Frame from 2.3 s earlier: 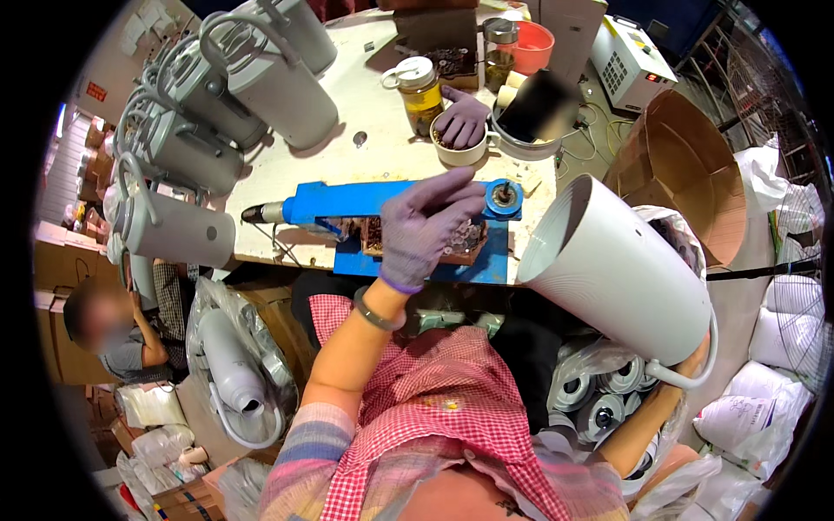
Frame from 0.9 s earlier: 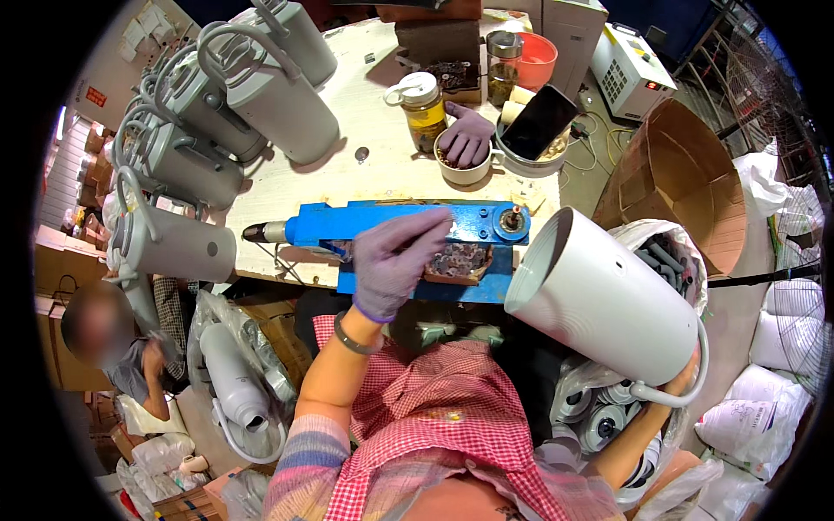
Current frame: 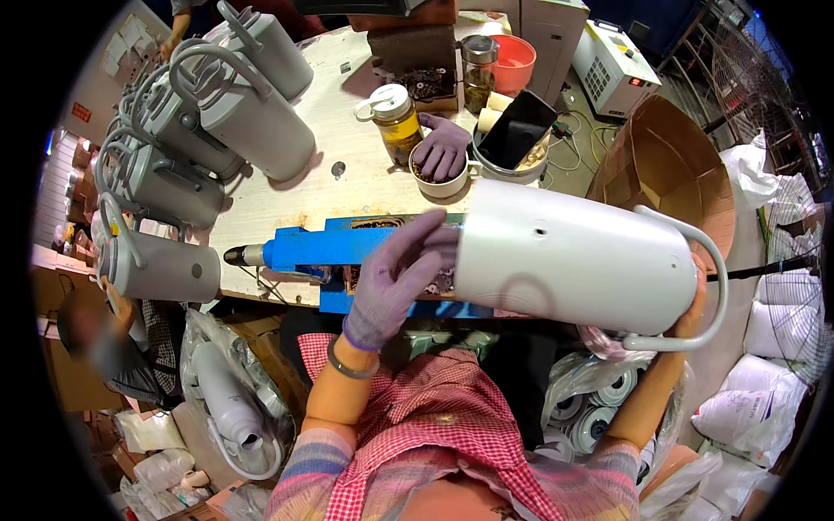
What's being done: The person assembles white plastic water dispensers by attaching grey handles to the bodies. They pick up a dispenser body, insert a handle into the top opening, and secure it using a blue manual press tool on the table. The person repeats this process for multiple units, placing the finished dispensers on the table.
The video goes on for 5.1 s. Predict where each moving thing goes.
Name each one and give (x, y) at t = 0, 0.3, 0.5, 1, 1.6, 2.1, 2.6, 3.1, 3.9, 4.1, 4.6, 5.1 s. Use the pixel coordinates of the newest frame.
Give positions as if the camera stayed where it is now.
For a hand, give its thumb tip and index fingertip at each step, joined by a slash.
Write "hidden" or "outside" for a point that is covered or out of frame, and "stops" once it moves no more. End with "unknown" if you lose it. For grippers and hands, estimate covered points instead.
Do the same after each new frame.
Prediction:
light grey dispenser body with carry loop: (573, 258) (440, 243) (420, 242) (416, 240) (415, 249) (400, 243) (400, 237) (414, 241) (403, 248) (393, 246) (385, 248) (381, 253)
dark grey curved handle: hidden hidden hidden hidden hidden (674, 306) (689, 322) (689, 337) (391, 150) (385, 170) (381, 191) (384, 184)
left hand: (437, 258)/(444, 218) (327, 274)/(333, 260) (308, 272)/(309, 255) (302, 274)/(306, 263) (295, 259)/(298, 245) (284, 255)/(289, 243) (284, 251)/(292, 237) (307, 252)/(306, 239) (324, 247)/(326, 234) stops
right hand: (704, 272)/(686, 251) (584, 222)/(570, 203) (562, 223)/(549, 204) (554, 230)/(541, 211) (592, 298)/(608, 290) (667, 324)/(666, 323) (675, 338)/(687, 327) (697, 351)/(702, 331) (410, 161)/(418, 169) (396, 175)/(413, 183) (392, 199)/(408, 195) (393, 189)/(414, 194)

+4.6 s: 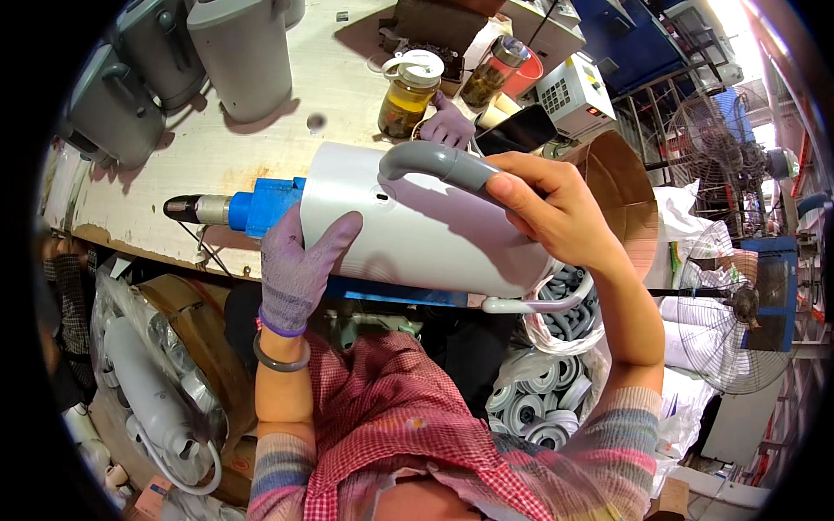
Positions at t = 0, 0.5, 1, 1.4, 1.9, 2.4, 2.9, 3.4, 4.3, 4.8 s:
light grey dispenser body with carry loop: (420, 227) (426, 233) (546, 254) (556, 284) (571, 274) (569, 272) (557, 279) (552, 288) (554, 284) (577, 273)
dark grey curved handle: (459, 167) (462, 160) (597, 182) (637, 251) (630, 266) (623, 268) (619, 267) (617, 282) (610, 283) (627, 250)
left hand: (356, 215)/(343, 198) (356, 215)/(345, 197) (357, 255)/(350, 234) (349, 235)/(341, 230) (505, 240)/(506, 226) (519, 238)/(521, 221) (509, 238)/(517, 213) (430, 253)/(452, 238) (506, 241)/(518, 223) (511, 241)/(522, 219)
right hand: (490, 183)/(476, 178) (491, 172)/(479, 179) (589, 189)/(583, 168) (631, 251)/(626, 245) (622, 269)/(623, 256) (614, 272)/(617, 259) (610, 272)/(611, 259) (610, 287)/(611, 277) (602, 287)/(602, 277) (633, 251)/(624, 255)

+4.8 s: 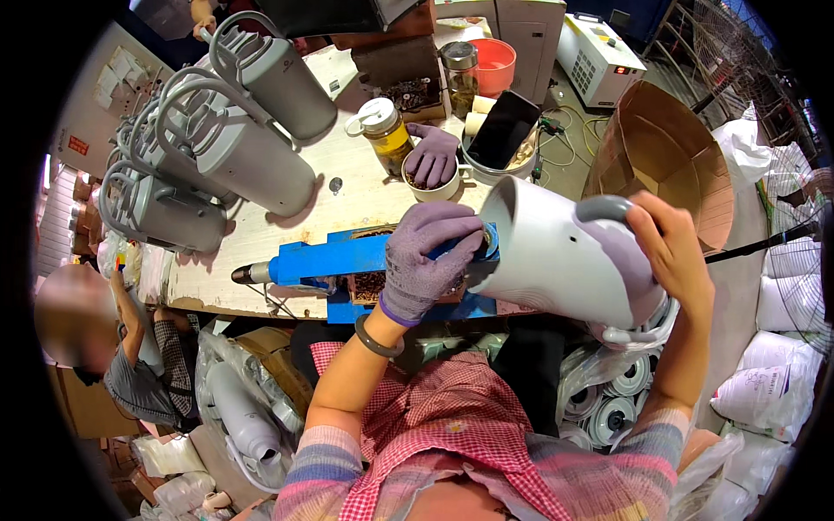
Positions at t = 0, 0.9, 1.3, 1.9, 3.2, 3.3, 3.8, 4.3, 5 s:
light grey dispenser body with carry loop: (568, 257) (527, 252) (522, 249) (526, 248) (423, 326) (402, 318) (376, 372) (397, 388) (344, 391)
dark grey curved handle: (625, 211) (528, 211) (530, 218) (517, 209) (404, 251) (366, 242) (319, 309) (351, 339) (253, 336)
round grey base cap: hidden hidden hidden hidden (624, 423) (624, 402) (532, 375) (505, 359) (484, 328)
left hand: (475, 243)/(473, 218) (450, 235)/(460, 242) (460, 244)/(463, 241) (453, 232)/(464, 245) (315, 361)/(341, 341) (301, 360)/(320, 340) (263, 415)/(272, 395) (309, 427)/(304, 405) (233, 460)/(209, 443)
right hand: (629, 210)/(629, 218) (500, 217)/(545, 215) (511, 225)/(547, 218) (496, 216)/(538, 203) (641, 428)/(646, 425) (666, 426)/(651, 412) (526, 420)/(530, 396) (452, 491)/(452, 434) (445, 337)/(400, 261)

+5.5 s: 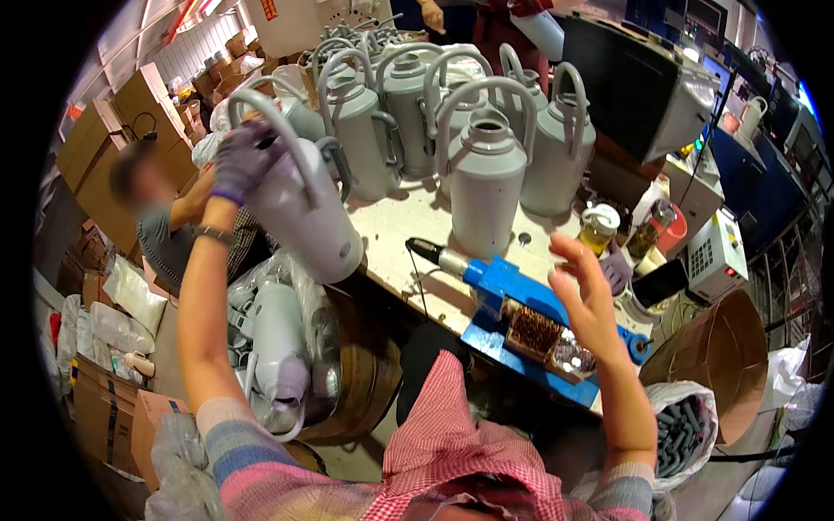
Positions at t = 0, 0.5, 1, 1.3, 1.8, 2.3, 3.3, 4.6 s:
light grey dispenser body with carry loop: (302, 208) (322, 190) stops
light grey dispenser body with carry loop: (485, 185) (483, 187) (515, 276) (531, 436) (615, 443) (691, 434) (657, 421) (658, 414)
round grey base cap: (344, 267) (356, 246) (350, 239) stops
left hand: (283, 143)/(275, 124) (296, 113)/(288, 111) (387, 295)/(399, 273) (452, 393)/(469, 400) (532, 337)/(532, 320) (527, 327)/(525, 320) (645, 342)/(645, 335) (650, 348)/(648, 340)
right hand: (552, 277)/(556, 240) (487, 57)/(483, 76) (744, 262)/(732, 253) (703, 383)/(701, 354) (706, 495)/(710, 471) (701, 503)/(698, 488) (691, 496)/(689, 480) (692, 489)/(690, 474)

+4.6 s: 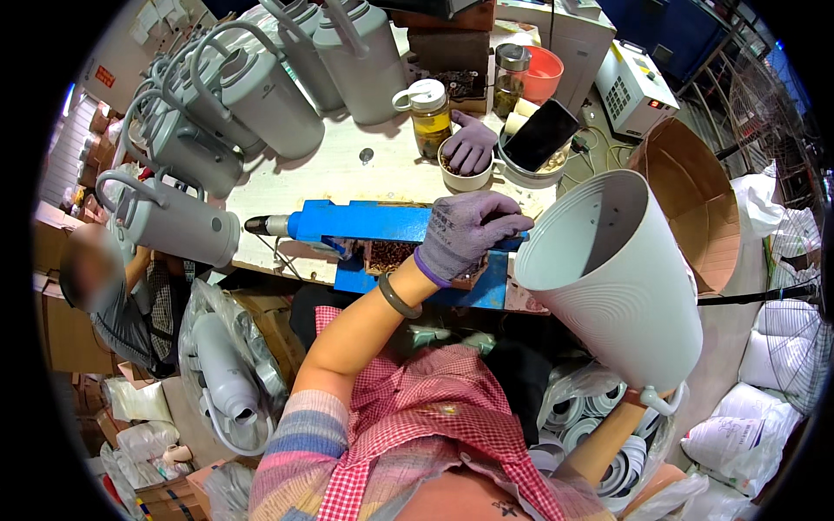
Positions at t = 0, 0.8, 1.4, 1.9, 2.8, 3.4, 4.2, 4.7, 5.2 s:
light grey dispenser body with carry loop: (616, 280) (613, 276) (626, 288) (618, 291) (487, 241) (451, 234) (426, 227) (428, 225) (439, 227)
left hand: (524, 228)/(520, 218) (523, 227)/(521, 214) (436, 252)/(441, 229) (500, 230)/(504, 209) (370, 267)/(382, 257) (333, 247)/(337, 243) (313, 237)/(320, 228) (318, 236)/(327, 229) (334, 236)/(339, 231)
right hand: (685, 367)/(677, 346) (684, 359)/(676, 339) (688, 366)/(681, 345) (685, 376)/(680, 354) (630, 252)/(630, 225) (566, 271)/(569, 223) (678, 309)/(691, 313) (669, 315)/(683, 317) (664, 331)/(674, 319)

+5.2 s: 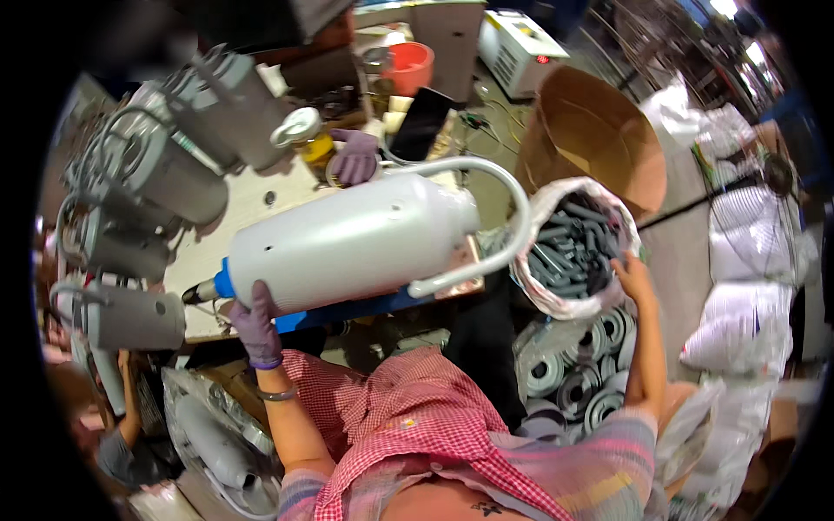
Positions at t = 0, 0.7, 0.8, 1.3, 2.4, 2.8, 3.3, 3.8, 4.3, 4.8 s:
light grey dispenser body with carry loop: (347, 244) (340, 245) (339, 246) (334, 246) (480, 232) (487, 228) (484, 239) stops
dark grey curved handle: (620, 250) (306, 157) (303, 184) (309, 189) (526, 153) (542, 176) (549, 199) (547, 207) stops
left hand: (255, 284)/(260, 278) (272, 273)/(275, 268) (274, 273)/(277, 269) (277, 277)/(277, 271) (332, 269)/(329, 266) (327, 280)/(323, 275) (336, 276)/(349, 273) (391, 208)/(389, 199) (401, 218)/(398, 208) (342, 267)/(331, 245)
right hand: (607, 265)/(613, 250) (320, 159)/(320, 165) (312, 181)/(317, 185) (317, 186)/(321, 189) (523, 163)/(520, 161) (542, 189)/(540, 180) (548, 210)/(546, 201) (544, 220)/(544, 212) stops

